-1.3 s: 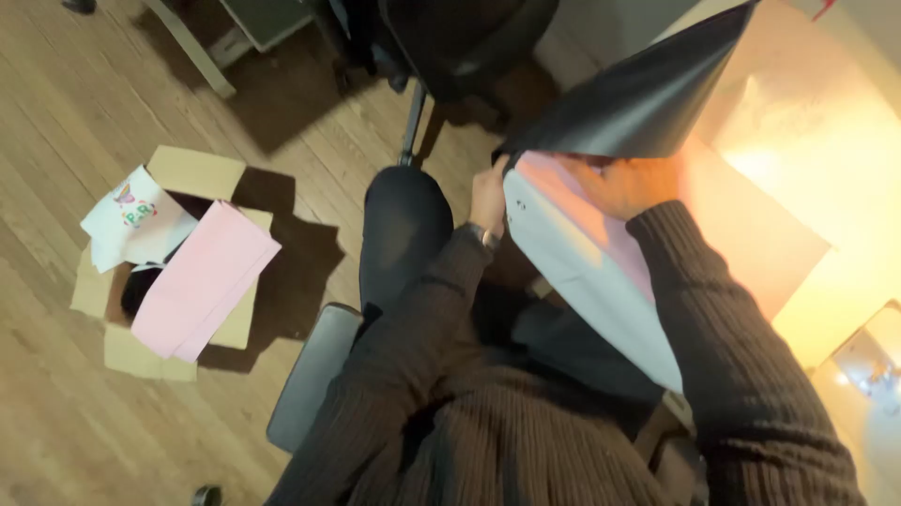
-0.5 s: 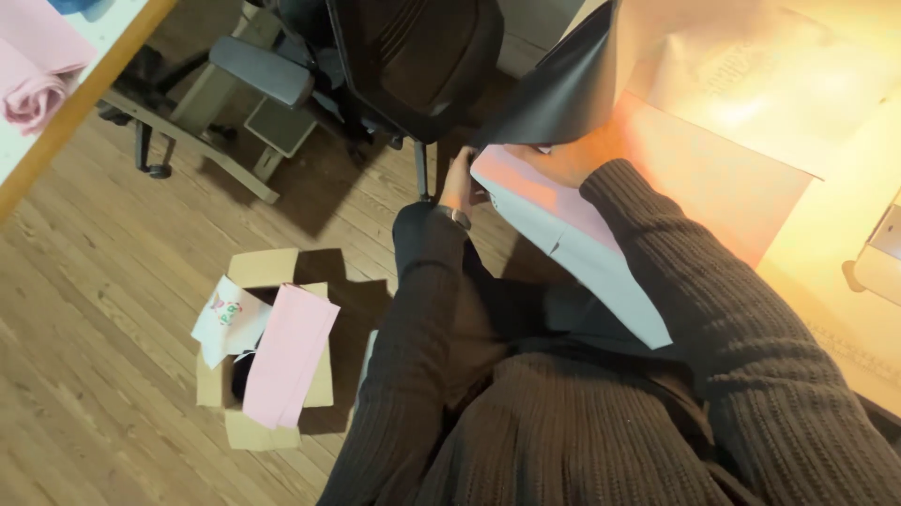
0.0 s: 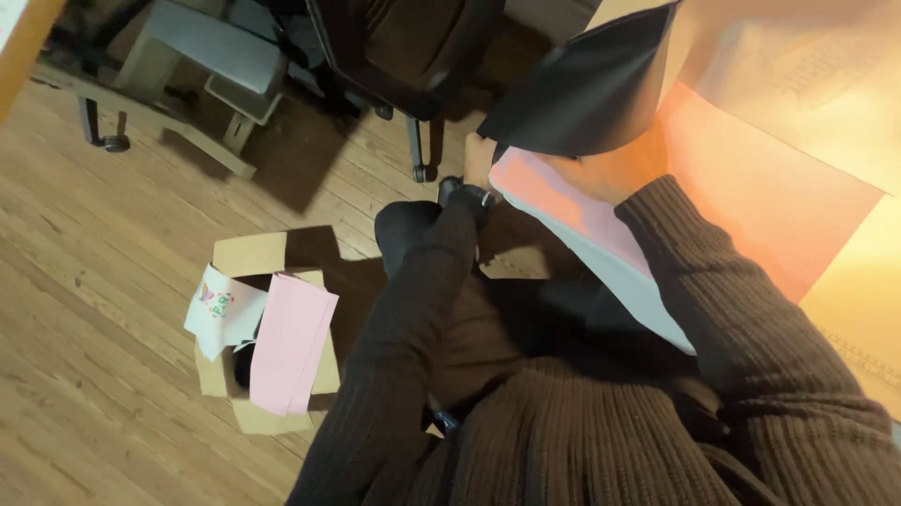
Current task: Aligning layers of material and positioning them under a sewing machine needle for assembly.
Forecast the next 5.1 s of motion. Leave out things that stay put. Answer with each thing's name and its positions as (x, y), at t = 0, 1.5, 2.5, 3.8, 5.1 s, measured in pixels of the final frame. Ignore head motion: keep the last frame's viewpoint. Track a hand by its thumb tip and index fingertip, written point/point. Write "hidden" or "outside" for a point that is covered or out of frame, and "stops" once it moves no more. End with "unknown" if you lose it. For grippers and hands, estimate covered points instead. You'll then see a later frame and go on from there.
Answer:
pink, white and black fabric bag panel: (669, 169) (662, 148) (662, 142) (656, 146) (636, 145)
left hand: (501, 126)/(508, 145) (507, 18)/(512, 1) (522, 20)/(521, 38) (532, 48)/(534, 58) (482, 119)/(493, 136)
right hand: (536, 153)/(546, 110) (526, 157)/(582, 70) (569, 93)/(628, 42) unknown

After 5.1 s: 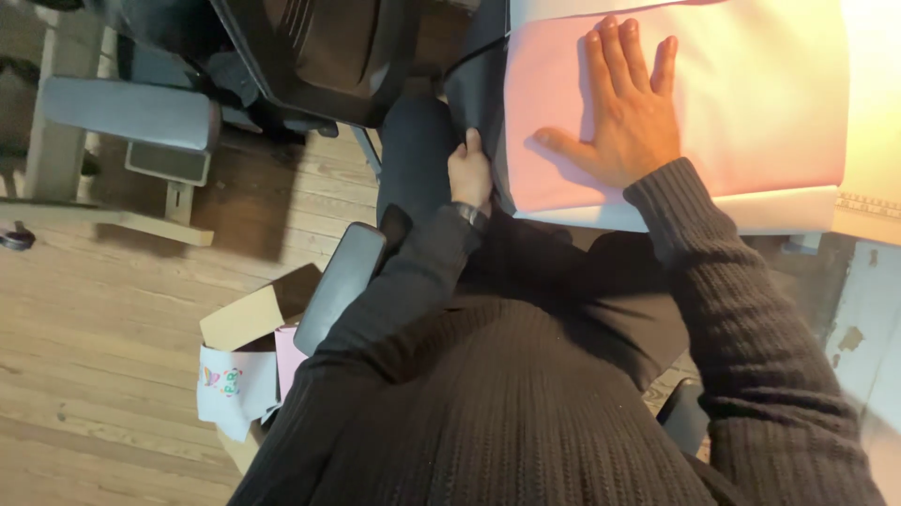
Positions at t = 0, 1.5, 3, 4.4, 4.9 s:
pink, white and black fabric bag panel: (662, 105) (656, 139) (686, 155) (678, 145) (691, 166)
left hand: (472, 126)/(487, 137) (473, 170)/(478, 172) (496, 89)/(488, 95) (471, 121)/(460, 106) (483, 123)/(489, 125)
right hand: (541, 126)/(607, 28) (565, 175)/(608, 96) (639, 151)/(646, 120) (656, 149)/(669, 106) (657, 143)/(672, 95)

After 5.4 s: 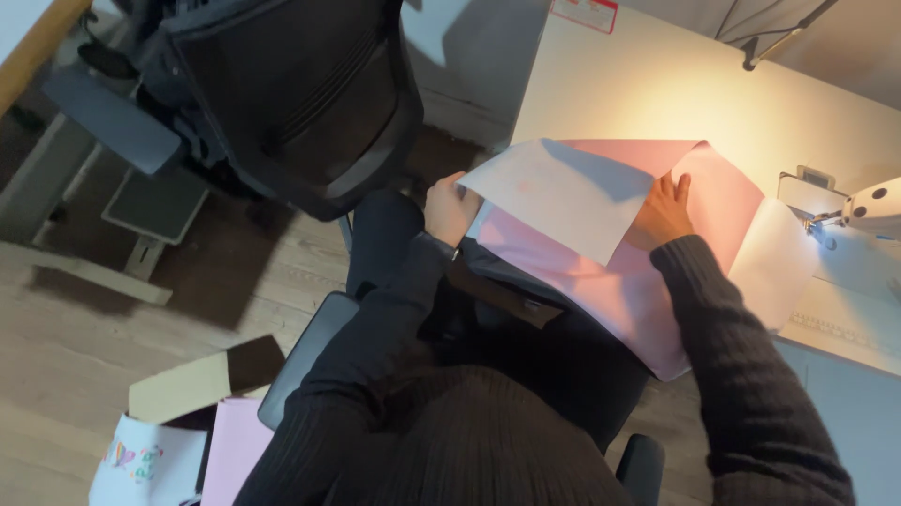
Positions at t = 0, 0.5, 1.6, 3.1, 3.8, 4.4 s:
pink, white and black fabric bag panel: (633, 239) (632, 243) (582, 218) (580, 191) (585, 193) (585, 185)
left hand: (481, 188)/(474, 183) (493, 187)/(481, 155) (466, 140)/(463, 155) (428, 208)/(443, 219) (461, 238)/(473, 233) (461, 226)/(478, 236)
right hand: (605, 216)/(614, 181) (502, 250)/(521, 198) (664, 269)/(717, 239) (556, 213)/(593, 164) (552, 213)/(618, 175) (575, 173)/(631, 139)

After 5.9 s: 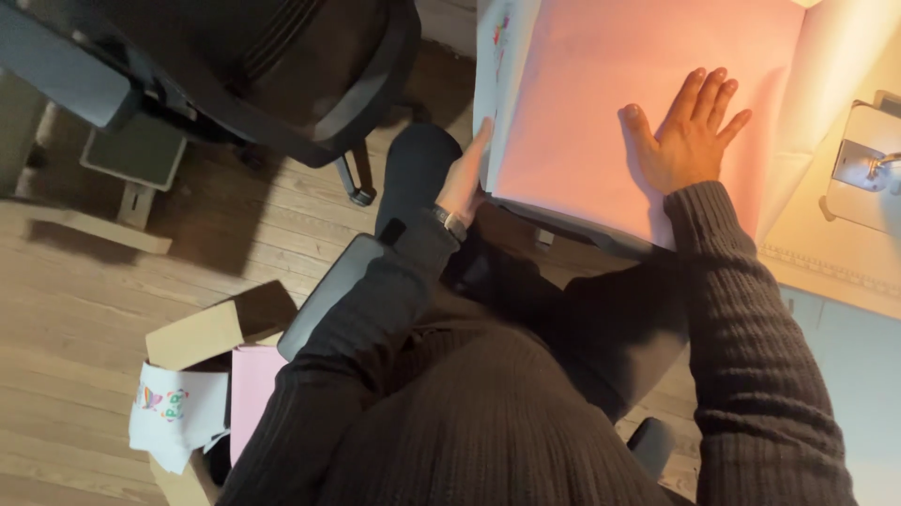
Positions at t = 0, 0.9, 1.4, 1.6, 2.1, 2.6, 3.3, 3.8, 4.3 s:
pink, white and black fabric bag panel: (648, 105) (655, 136) (654, 145) (652, 141) (646, 141) (649, 137) (656, 140) stops
left hand: (488, 129)/(502, 143) (505, 132)/(507, 140) (502, 138)/(507, 144) (500, 141)/(503, 148) (504, 144)/(509, 148) (510, 144)/(518, 152) (510, 147)/(516, 153) (511, 151)/(521, 155) (507, 155)/(517, 162)
right hand: (628, 106)/(702, 68) (528, 173)/(553, 125) (538, 185)/(566, 136) (532, 180)/(561, 129) (551, 186)/(579, 138) (557, 185)/(587, 136) (550, 184)/(582, 136) (554, 190)/(586, 142) (543, 198)/(580, 144)

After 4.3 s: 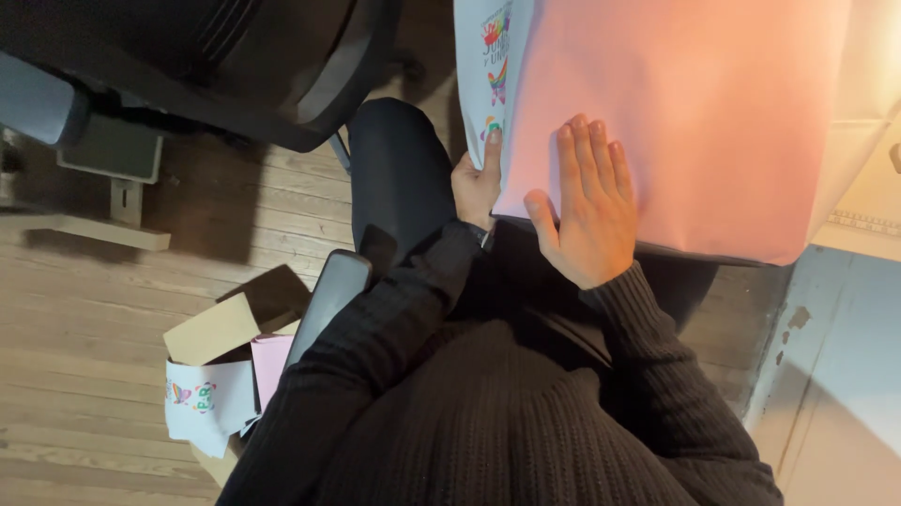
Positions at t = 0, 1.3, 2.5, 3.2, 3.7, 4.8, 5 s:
pink, white and black fabric bag panel: (669, 119) (673, 147) (655, 141) (650, 145) (653, 163) (646, 139) (636, 131)
left hand: (493, 137)/(506, 141) (485, 143)/(488, 139) (487, 133)/(489, 146) (481, 161)/(484, 164) (483, 180)/(477, 173) (437, 79)/(448, 87) (436, 64)/(453, 76)
right hand: (536, 195)/(575, 130) (541, 146)/(599, 83) (547, 174)/(598, 106) (531, 206)/(582, 132) (533, 167)/(575, 115) (525, 112)/(590, 56) (527, 95)/(588, 42)

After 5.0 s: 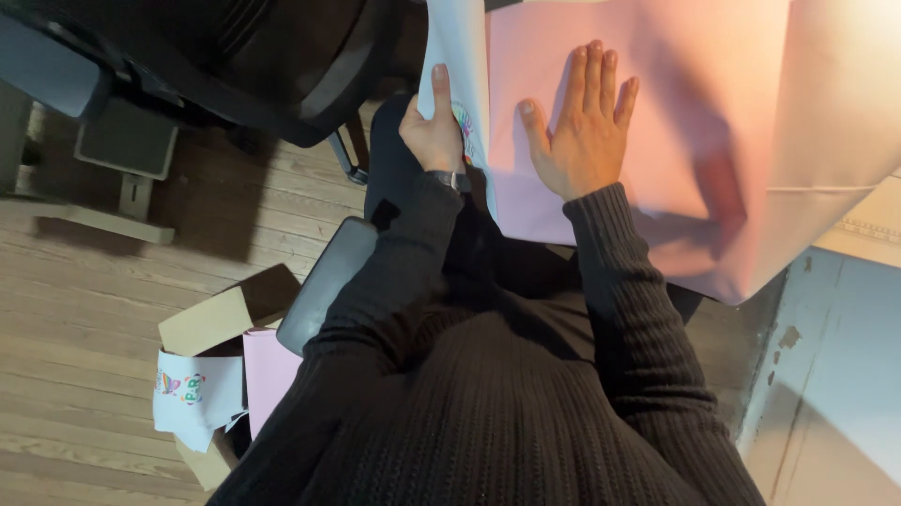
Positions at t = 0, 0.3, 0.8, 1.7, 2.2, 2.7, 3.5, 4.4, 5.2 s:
pink, white and black fabric bag panel: (633, 141) (635, 149) (644, 195) (626, 211) (624, 221) (620, 227) (621, 239) (607, 191) (662, 180)
left hand: (438, 72)/(454, 83) (432, 81)/(450, 94) (450, 143)/(454, 145) (452, 186)/(457, 190) (467, 135)/(439, 108) (468, 119)/(474, 117) (471, 122)/(475, 120) (475, 71)/(437, 51) (521, 157)/(485, 84)
right hand: (526, 104)/(587, 52) (526, 96)/(587, 43) (538, 151)/(605, 91) (543, 197)/(588, 143) (513, 127)/(584, 64) (525, 134)/(571, 83) (527, 130)/(562, 146) (548, 72)/(587, 88) (862, 118)/(855, 163)

